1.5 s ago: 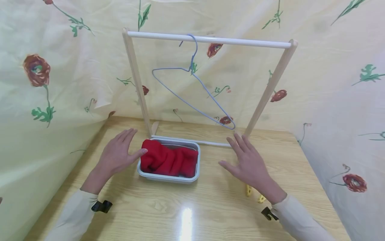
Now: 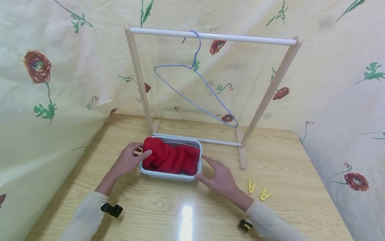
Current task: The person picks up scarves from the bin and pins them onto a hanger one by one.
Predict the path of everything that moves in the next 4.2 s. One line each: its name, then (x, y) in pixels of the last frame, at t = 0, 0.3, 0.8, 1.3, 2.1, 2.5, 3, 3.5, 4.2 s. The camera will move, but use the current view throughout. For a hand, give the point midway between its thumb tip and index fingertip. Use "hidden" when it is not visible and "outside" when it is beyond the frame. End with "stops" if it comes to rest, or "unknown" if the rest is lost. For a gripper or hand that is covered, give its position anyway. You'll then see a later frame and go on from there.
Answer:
left hand: (155, 149) (157, 150) (161, 151) (162, 152) (164, 156) (167, 161) (170, 159) (168, 158) (165, 154)

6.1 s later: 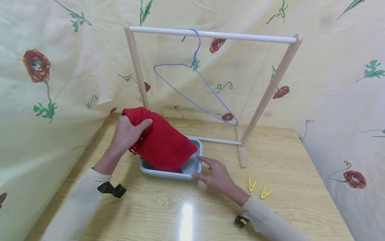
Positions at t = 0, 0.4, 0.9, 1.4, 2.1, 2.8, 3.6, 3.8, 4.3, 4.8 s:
red fringed scarf: (161, 141) (159, 137) (157, 132) (157, 127) (158, 127) (159, 128) (158, 127) (158, 124) (159, 121) (163, 118)
blue wire hanger: (195, 83) (195, 83) (195, 83) (195, 83) (195, 83) (195, 83) (197, 79) (197, 73) (200, 70) (206, 87)
left hand: (156, 119) (152, 112) (147, 104) (147, 97) (148, 97) (149, 98) (150, 96) (149, 93) (149, 87) (153, 81)
right hand: (201, 166) (201, 166) (207, 159) (214, 142) (220, 91) (211, 84) (216, 79) (218, 74) (224, 73) (232, 90)

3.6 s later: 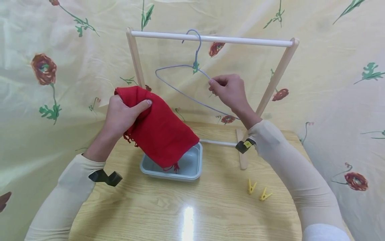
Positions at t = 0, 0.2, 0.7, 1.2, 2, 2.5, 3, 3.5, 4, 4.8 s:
red fringed scarf: (158, 128) (158, 125) (159, 122) (163, 119) (174, 123) (186, 128) (194, 129) (200, 134) (204, 141) (209, 147)
blue wire hanger: (197, 82) (196, 76) (200, 72) (205, 89) (207, 108) (208, 112) (210, 115) stops
left hand: (150, 98) (149, 95) (149, 89) (154, 83) (170, 87) (184, 92) (194, 94) (202, 104) (210, 117) (208, 124)
right hand: (215, 82) (217, 77) (223, 75) (230, 92) (230, 113) (231, 120) (230, 124) stops

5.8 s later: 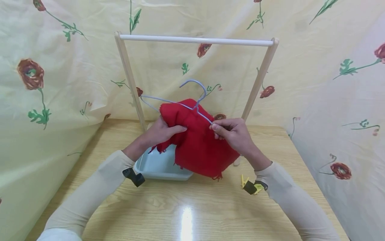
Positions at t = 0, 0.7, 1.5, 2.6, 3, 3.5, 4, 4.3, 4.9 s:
red fringed scarf: (199, 140) (201, 146) (196, 145) (191, 146) (191, 146) (187, 141) (186, 145) (181, 146) (180, 146)
blue wire hanger: (193, 116) (190, 121) (187, 123) (187, 124) (189, 122) (190, 119) stops
left hand: (194, 123) (192, 130) (187, 132) (179, 125) (177, 125) (172, 122) (168, 123) (168, 123) (165, 121)
right hand: (218, 127) (215, 130) (211, 134) (213, 131) (214, 127) (216, 124) stops

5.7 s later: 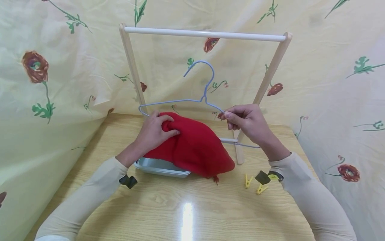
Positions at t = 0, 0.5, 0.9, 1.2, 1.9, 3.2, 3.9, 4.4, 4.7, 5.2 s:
red fringed scarf: (191, 145) (195, 147) (196, 148) (196, 149) (197, 149) (197, 152) (194, 147) (192, 152) (189, 153) (191, 155)
blue wire hanger: (201, 112) (204, 111) (201, 113) (202, 113) (203, 110) (201, 117) (194, 120) stops
left hand: (183, 128) (184, 127) (184, 129) (189, 128) (190, 130) (197, 133) (189, 121) (192, 125) (201, 131) (209, 144)
right hand: (230, 117) (232, 116) (232, 117) (231, 117) (233, 113) (232, 121) (224, 127) (226, 123) stops

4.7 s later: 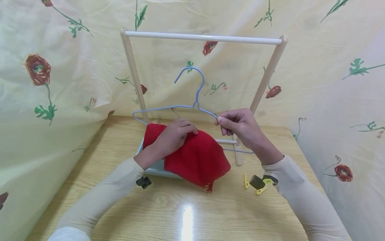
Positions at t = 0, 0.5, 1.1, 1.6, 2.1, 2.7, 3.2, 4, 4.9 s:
red fringed scarf: (188, 154) (190, 155) (188, 151) (187, 143) (182, 133) (187, 135) (187, 131) (188, 140) (191, 140)
blue wire hanger: (194, 118) (194, 119) (195, 119) (193, 118) (191, 117) (190, 117) (187, 117) (192, 116) (192, 110)
left hand: (200, 132) (208, 144) (206, 144) (201, 123) (194, 108) (204, 112) (198, 106) (201, 120) (208, 128)
right hand: (223, 123) (224, 124) (224, 125) (223, 127) (219, 131) (219, 127) (216, 131) (221, 123) (221, 118)

